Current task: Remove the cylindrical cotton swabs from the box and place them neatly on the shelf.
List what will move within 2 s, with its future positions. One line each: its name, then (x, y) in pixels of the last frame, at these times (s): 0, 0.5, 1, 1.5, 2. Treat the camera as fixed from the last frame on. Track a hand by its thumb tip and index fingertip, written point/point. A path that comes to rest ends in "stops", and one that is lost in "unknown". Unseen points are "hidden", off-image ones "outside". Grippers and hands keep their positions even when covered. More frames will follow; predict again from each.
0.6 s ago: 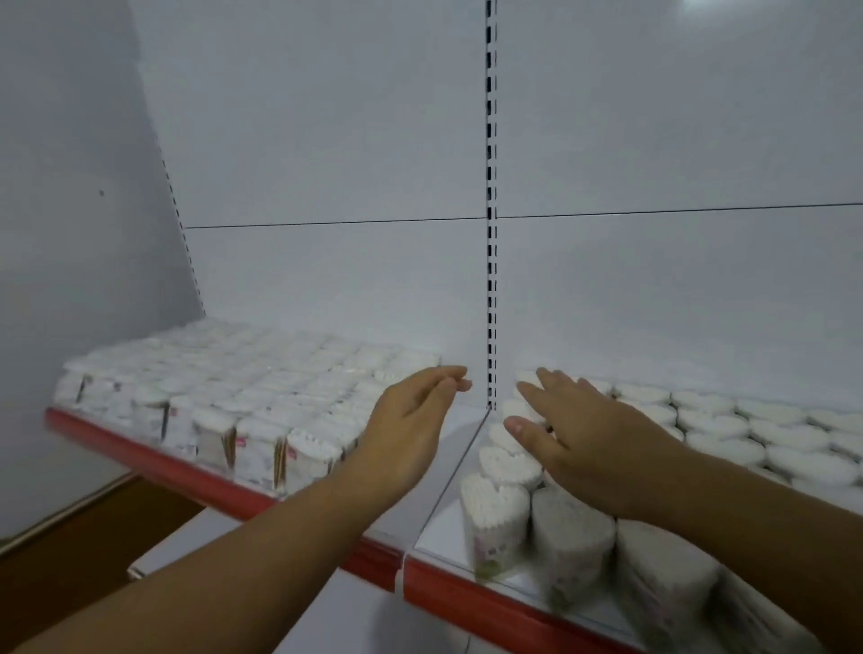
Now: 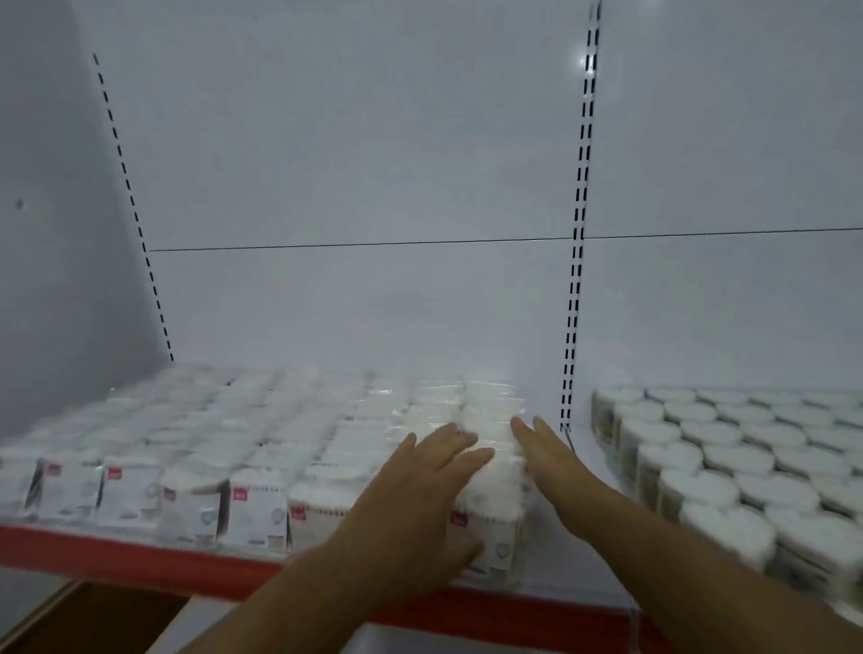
left hand: (487, 534)/(501, 435) (442, 550)/(437, 422) (424, 546)/(436, 440) (280, 513)/(291, 409) (151, 495)/(151, 405)
right hand: (504, 416)/(522, 410) (447, 483)/(465, 381) (453, 557)/(457, 429) (324, 493)/(365, 388) (186, 503)/(231, 429)

